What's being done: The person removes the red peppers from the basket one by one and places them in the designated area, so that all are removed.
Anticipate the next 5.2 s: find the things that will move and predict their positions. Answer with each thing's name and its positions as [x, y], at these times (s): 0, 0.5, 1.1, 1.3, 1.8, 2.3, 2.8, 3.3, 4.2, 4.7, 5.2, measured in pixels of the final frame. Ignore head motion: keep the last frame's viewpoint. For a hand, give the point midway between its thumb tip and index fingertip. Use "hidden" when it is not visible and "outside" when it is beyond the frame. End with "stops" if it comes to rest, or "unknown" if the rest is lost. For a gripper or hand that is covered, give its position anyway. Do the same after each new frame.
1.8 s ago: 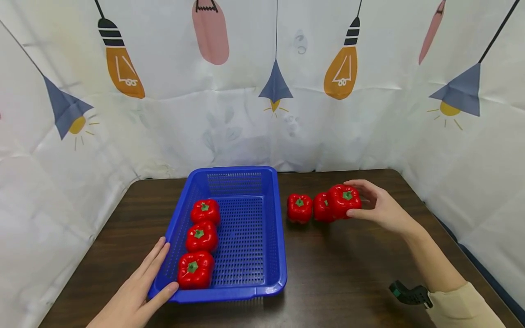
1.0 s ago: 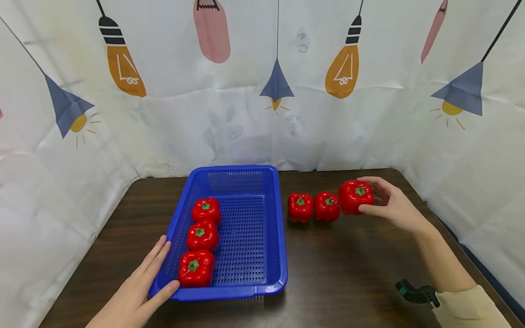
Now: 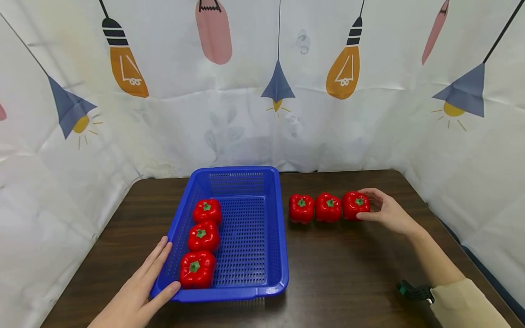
right hand: [353, 205] [349, 204] [353, 200] [352, 201] [351, 204] [352, 194] [330, 183] [299, 182] [271, 192] [258, 198] [245, 207]

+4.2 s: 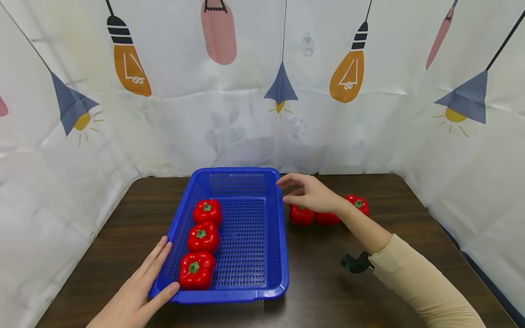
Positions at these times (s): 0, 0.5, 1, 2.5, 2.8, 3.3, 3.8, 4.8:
red bell pepper: [208, 213] [208, 213] [208, 213] [208, 213] [208, 213] [208, 213] [208, 213] [219, 212]
right hand: [272, 193] [259, 199] [246, 209] [227, 226] [222, 215] [216, 219] [209, 215] [210, 213]

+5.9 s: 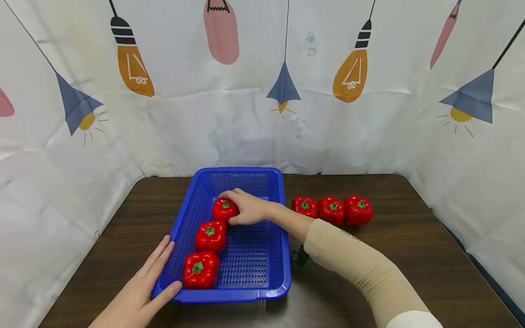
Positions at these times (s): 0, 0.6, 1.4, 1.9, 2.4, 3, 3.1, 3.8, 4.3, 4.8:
red bell pepper: [225, 210] [227, 209] [231, 209] [235, 207] [240, 207] [246, 207] [247, 207] [263, 202] [275, 198] [286, 197]
right hand: [214, 211] [217, 209] [221, 207] [226, 206] [232, 204] [238, 205] [239, 204] [259, 199] [272, 194] [282, 192]

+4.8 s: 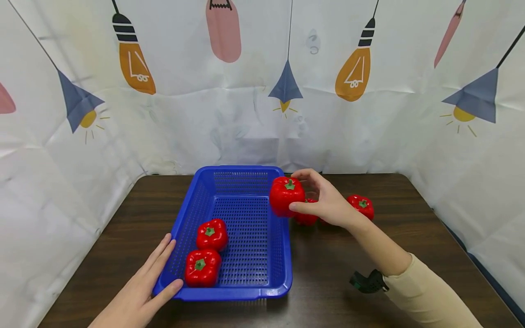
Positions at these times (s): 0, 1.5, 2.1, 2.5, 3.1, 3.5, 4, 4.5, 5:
red bell pepper: [287, 196] [315, 217] [316, 231] [313, 234] [314, 237] [315, 237] [315, 239] [313, 236] [312, 235]
right hand: [284, 191] [312, 215] [312, 231] [310, 235] stops

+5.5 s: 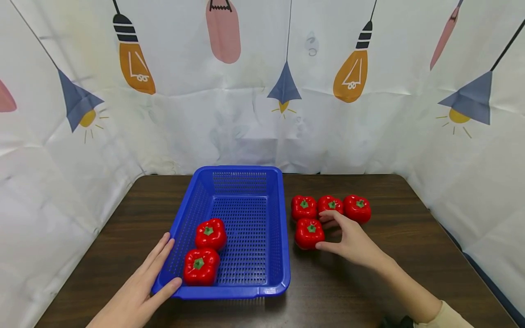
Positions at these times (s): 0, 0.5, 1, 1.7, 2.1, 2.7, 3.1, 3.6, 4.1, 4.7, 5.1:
right hand: [310, 232] [314, 226] [305, 223] [282, 222] [267, 221] [244, 228] [231, 232] [220, 234] [215, 237] [204, 234] [202, 234]

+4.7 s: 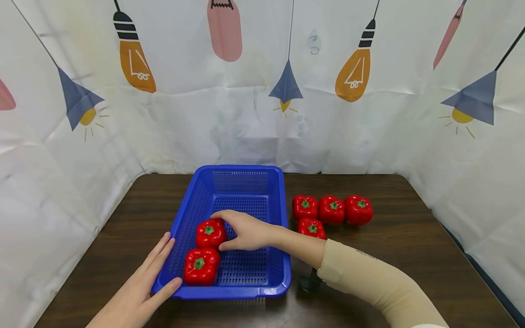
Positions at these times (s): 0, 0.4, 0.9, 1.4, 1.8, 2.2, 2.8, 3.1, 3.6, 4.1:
red bell pepper: [212, 234] [211, 234] [211, 233] [221, 222] [230, 215] [246, 211] [269, 206] [275, 204] [285, 200] [295, 202]
right hand: [205, 234] [203, 234] [203, 234] [213, 222] [223, 214] [239, 211] [263, 205] [270, 202] [281, 199] [292, 200]

